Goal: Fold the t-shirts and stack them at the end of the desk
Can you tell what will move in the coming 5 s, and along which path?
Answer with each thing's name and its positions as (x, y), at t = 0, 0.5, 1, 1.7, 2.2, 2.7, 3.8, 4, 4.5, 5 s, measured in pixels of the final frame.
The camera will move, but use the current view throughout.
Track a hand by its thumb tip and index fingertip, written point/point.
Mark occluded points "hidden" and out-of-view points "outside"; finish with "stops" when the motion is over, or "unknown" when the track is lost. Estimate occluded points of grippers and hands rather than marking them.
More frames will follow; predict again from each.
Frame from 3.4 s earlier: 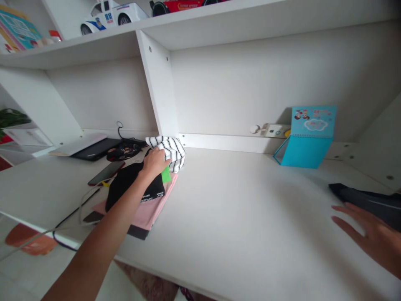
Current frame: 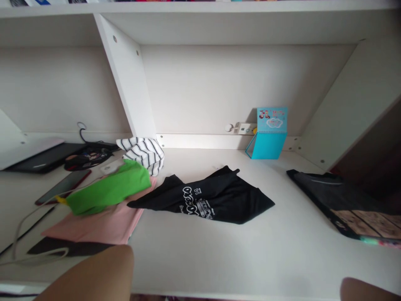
black t-shirt with white lettering: (207, 198) (207, 198) (207, 198) (210, 196) (219, 157) (226, 182) (225, 217) (225, 217) (224, 213) (227, 211)

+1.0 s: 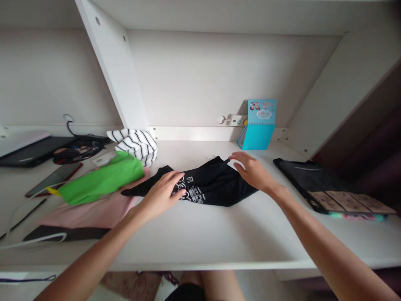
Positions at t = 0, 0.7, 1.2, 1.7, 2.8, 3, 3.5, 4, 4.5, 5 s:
black t-shirt with white lettering: (204, 184) (201, 184) (208, 146) (214, 169) (215, 203) (215, 203) (214, 199) (216, 196) (216, 196) (220, 196)
left hand: (182, 195)/(183, 179) (207, 169)/(216, 154) (192, 124)/(186, 120) (180, 101)/(178, 102) (197, 176)/(195, 167) (195, 172)/(192, 163) (173, 159)/(173, 155) (176, 145)/(173, 143) (170, 153)/(166, 148) (198, 172)/(195, 162)
right hand: (230, 170)/(226, 161) (219, 164)/(215, 162) unknown

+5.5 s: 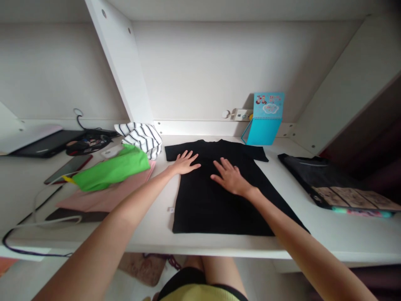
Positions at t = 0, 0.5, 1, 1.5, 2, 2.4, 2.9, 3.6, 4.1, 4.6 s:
black t-shirt with white lettering: (218, 191) (218, 191) (225, 185) (234, 185) (237, 187) (236, 188) (225, 188) (225, 188) (231, 191) (228, 190)
right hand: (213, 180)/(215, 165) (184, 228)/(183, 200) (182, 235)/(174, 228) (215, 212)/(208, 213) (225, 227)/(220, 228) (224, 227)/(220, 227) (216, 152)/(210, 145) (212, 152)/(211, 147) (251, 150)/(255, 149) (234, 138)/(236, 136)

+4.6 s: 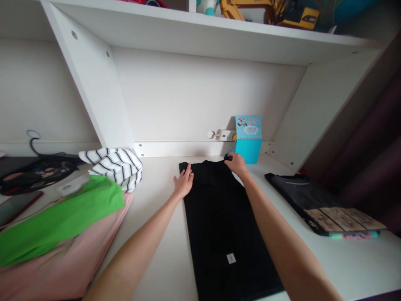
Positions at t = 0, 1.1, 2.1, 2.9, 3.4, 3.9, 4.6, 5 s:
black t-shirt with white lettering: (222, 222) (218, 223) (213, 222) (213, 222) (213, 222) (213, 208) (204, 199) (207, 184)
left hand: (192, 173)/(191, 163) (193, 171)/(196, 170) (194, 180)/(190, 171) (198, 178)/(191, 170) outside/(225, 286) (194, 189)/(194, 185) (187, 179)/(185, 178) (191, 160)/(187, 159)
right hand: (223, 160)/(225, 158) (264, 248)/(258, 248) (201, 170)/(204, 164) outside/(247, 262) outside/(255, 278) (235, 186)/(233, 185) (215, 177)/(216, 173) (224, 161)/(226, 157)

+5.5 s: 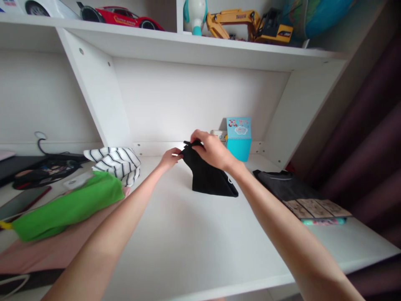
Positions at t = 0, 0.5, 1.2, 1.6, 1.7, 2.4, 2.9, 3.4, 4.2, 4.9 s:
black t-shirt with white lettering: (210, 175) (181, 217) (192, 205) (191, 206) (192, 207) (206, 210) (206, 210) (215, 210) (308, 181) (291, 198)
left hand: (183, 158)/(181, 156) (160, 189)/(160, 188) (193, 175)/(192, 173) (185, 179)/(183, 179) (185, 179)/(184, 180) (196, 200)/(187, 184) (190, 195)/(186, 189) (195, 206)/(194, 192) (283, 183)/(287, 174) (162, 177)/(163, 169)
right hand: (196, 149)/(190, 148) (202, 187)/(199, 186) (225, 195)/(226, 194) (220, 197)/(225, 199) (222, 198)/(226, 199) (198, 199)/(200, 185) (221, 195)/(225, 186) (227, 196)/(229, 195) (318, 171)/(319, 166) unknown

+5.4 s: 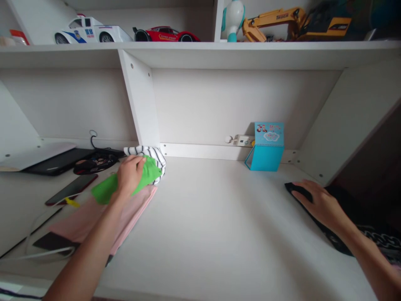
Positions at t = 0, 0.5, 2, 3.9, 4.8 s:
green t-shirt with beer mug print: (135, 177) (232, 207) (225, 181) (235, 164) (224, 223)
left hand: (148, 161)/(149, 163) (214, 219)/(223, 212) (207, 234)/(239, 223) (186, 117)/(187, 112) (211, 194)/(209, 184)
right hand: (295, 192)/(292, 185) (252, 194)/(249, 190) (276, 159)/(278, 155) unknown

